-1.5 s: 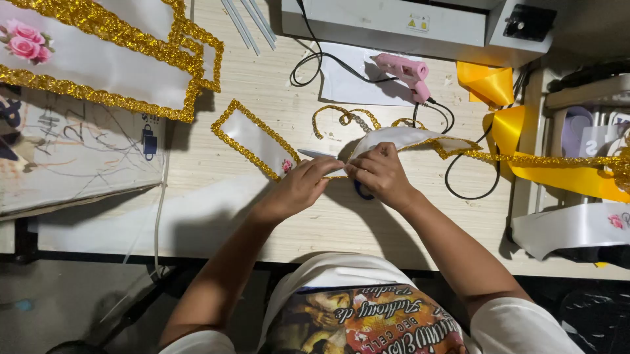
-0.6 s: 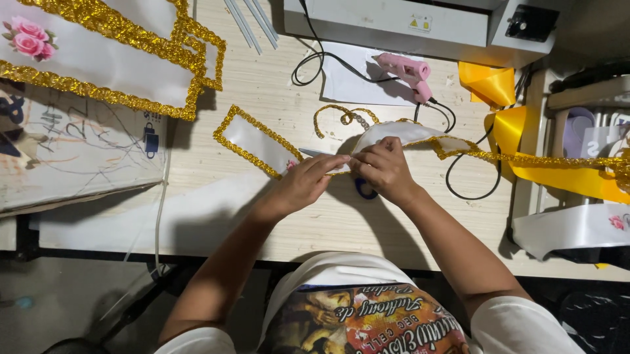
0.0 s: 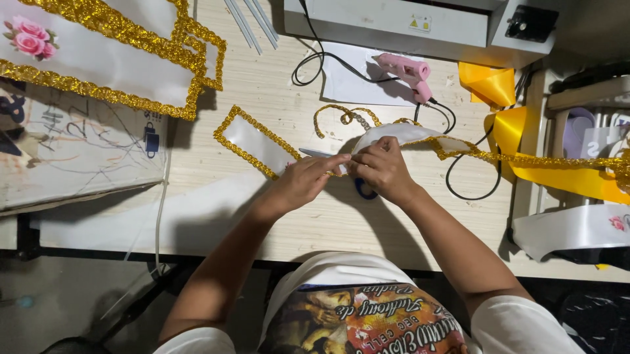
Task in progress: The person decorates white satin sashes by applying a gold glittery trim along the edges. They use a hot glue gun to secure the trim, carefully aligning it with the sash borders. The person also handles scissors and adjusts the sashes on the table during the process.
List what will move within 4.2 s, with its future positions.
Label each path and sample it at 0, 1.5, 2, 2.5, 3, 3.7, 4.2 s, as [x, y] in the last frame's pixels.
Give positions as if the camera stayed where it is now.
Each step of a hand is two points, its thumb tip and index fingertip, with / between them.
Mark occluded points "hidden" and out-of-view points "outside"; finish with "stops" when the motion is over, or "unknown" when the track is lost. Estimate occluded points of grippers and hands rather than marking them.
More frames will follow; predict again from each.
gold-trimmed white sash reading Reyna Esperanza: [342, 166] [333, 174] [334, 180] stops
left hand: [329, 177]/[347, 155] [326, 172]/[326, 127] [319, 161]/[316, 131] [321, 166]/[325, 139] [321, 162]/[326, 144] [329, 170]/[330, 145] [328, 167]/[327, 138]
right hand: [353, 167]/[354, 166] [350, 169]/[350, 164] [349, 171]/[348, 165] [349, 168]/[348, 164] [349, 166]/[347, 165] [341, 170]/[340, 169] [340, 165]/[338, 165]

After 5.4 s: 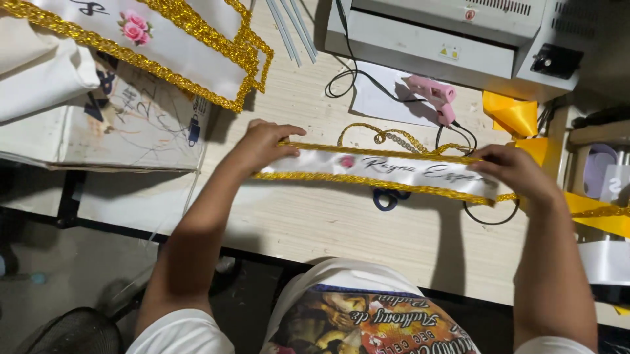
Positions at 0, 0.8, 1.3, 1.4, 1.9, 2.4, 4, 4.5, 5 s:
gold-trimmed white sash reading Reyna Esperanza: [399, 171] [387, 165] [315, 94] [315, 83] [319, 102] [322, 103] outside [136, 17] [237, 89]
blue-handled scissors: [384, 197] [384, 197] [384, 197] [384, 197] [384, 197] [384, 197] [384, 197] [406, 188] [438, 214]
left hand: [299, 155]/[305, 132] [210, 75]/[208, 68] unknown
right hand: [473, 168]/[472, 165] [491, 207]/[489, 204] [506, 180]/[503, 178] [510, 175]/[509, 176] [517, 160]/[516, 166] [506, 160]/[499, 163] [350, 124]/[368, 109] [406, 179]/[404, 171] [500, 220]/[496, 214]

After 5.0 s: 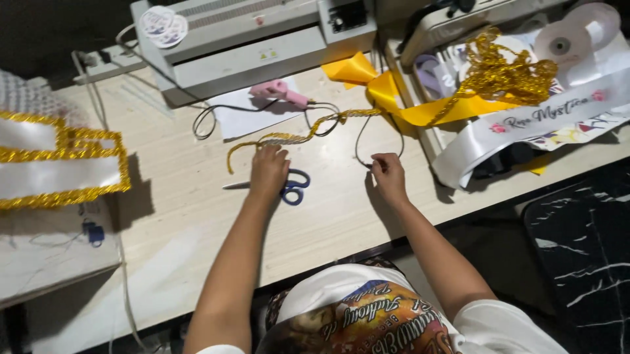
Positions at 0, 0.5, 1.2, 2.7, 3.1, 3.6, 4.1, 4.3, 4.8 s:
white satin sash reading Rosa Mystica: [546, 112] [546, 112] [546, 112] [338, 151] [314, 165] [319, 165] [322, 160] [322, 159] [322, 176]
white satin sash reading Reyna del Cielo: hidden hidden hidden [577, 127] [562, 116] [556, 119] stops
long gold glitter trim: [315, 126] [348, 129] [409, 139] [398, 146] stops
left hand: [287, 162]/[285, 153] [320, 159]/[322, 153] [411, 183]/[416, 169] [212, 183]/[219, 174] [206, 203]/[216, 190] [218, 204]/[227, 191] [227, 191]/[231, 179] [243, 182]/[245, 167] [210, 184]/[216, 172]
right hand: [376, 161]/[371, 157] [377, 132]/[376, 122] [502, 182]/[494, 161] [431, 165]/[430, 155] [490, 175]/[480, 156] [483, 147]/[497, 148] [450, 153]/[458, 132] [344, 166]/[343, 139] [340, 180]/[340, 173]

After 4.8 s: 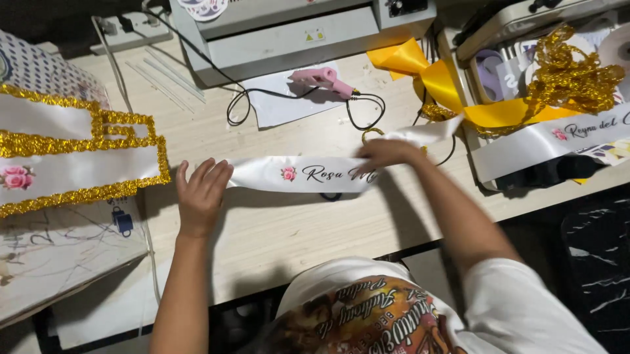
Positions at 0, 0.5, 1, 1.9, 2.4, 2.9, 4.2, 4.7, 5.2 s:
white satin sash reading Rosa Mystica: [345, 174] [378, 129] [361, 135] [358, 146] [349, 144] stops
long gold glitter trim: [433, 113] [433, 113] [433, 113] [413, 155] [470, 220] [440, 180] [312, 180] [310, 169] [338, 161]
blue-handled scissors: [330, 196] [330, 196] [303, 170] [373, 183] stops
left hand: [221, 177]/[229, 166] [239, 164]/[251, 147] [235, 172]/[254, 156] [338, 178]/[342, 159] [395, 182]/[393, 160] [269, 162]/[279, 157] [277, 183]/[263, 185] [257, 190]/[244, 192] [252, 189]/[240, 194]
right hand: [359, 174]/[357, 165] [457, 107]/[460, 100] [322, 183]/[321, 171] [417, 164]/[419, 157] [476, 212]/[475, 207] [537, 206]/[530, 199] [323, 174]/[322, 163] [360, 155]/[355, 142] [466, 128]/[460, 120]

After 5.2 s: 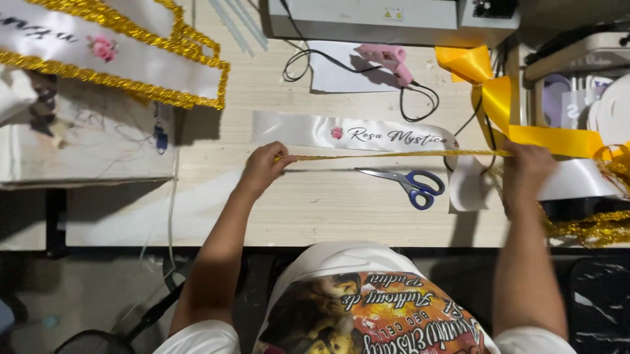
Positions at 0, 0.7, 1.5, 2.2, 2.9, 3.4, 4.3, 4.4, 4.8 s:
white satin sash reading Rosa Mystica: [396, 137] [396, 137] [396, 137] [396, 137] [396, 137] [396, 137] [367, 130] [366, 130] [386, 132]
long gold glitter trim: [384, 154] [304, 163] [314, 160] [342, 184] [325, 171] [318, 166] [253, 160] stops
pink hot glue gun: [388, 58] [388, 58] [388, 58] [388, 58] [378, 53] [401, 53] [320, 107] [316, 106] [272, 120]
left hand: [294, 157]/[281, 159] [309, 163]/[310, 161] [261, 155]/[264, 159] [280, 170]/[278, 170] [269, 186]/[269, 182] [267, 181]/[268, 179] [254, 134]/[257, 124] stops
right hand: [511, 159]/[508, 150] [326, 165]/[325, 154] [401, 168]/[402, 176] [399, 90]/[411, 71] [385, 68]/[390, 54] [404, 73]/[405, 59] [328, 116]/[328, 111] [324, 113]/[324, 107] [281, 128]/[285, 121]

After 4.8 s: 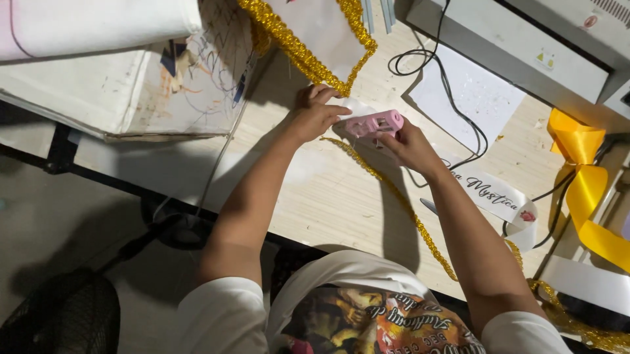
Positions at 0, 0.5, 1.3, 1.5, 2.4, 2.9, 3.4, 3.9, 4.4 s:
white satin sash reading Rosa Mystica: [455, 179] [457, 175] [462, 178] [462, 177] [470, 181] [471, 182] [472, 183] [473, 182] [460, 177]
long gold glitter trim: [399, 195] [399, 195] [399, 195] [399, 195] [399, 195] [399, 195] [399, 195] [399, 195] [481, 240]
pink hot glue gun: [377, 125] [367, 120] [366, 120] [367, 120] [389, 131] [402, 140] [406, 148] [423, 156] [513, 161]
left hand: [339, 120]/[350, 114] [337, 119]/[350, 113] [338, 118]/[349, 112] [338, 119]/[349, 113] [341, 120]/[351, 113] [341, 118]/[352, 111] [342, 118]/[353, 111] [342, 111]/[346, 107] [436, 183]/[438, 153]
right hand: [379, 135]/[381, 128] [372, 132]/[378, 129] [370, 132]/[377, 128] [370, 132]/[378, 130] [389, 141]/[398, 139] [402, 148]/[410, 148] [407, 158]/[418, 155] [418, 166]/[422, 164] [510, 170]/[507, 160]

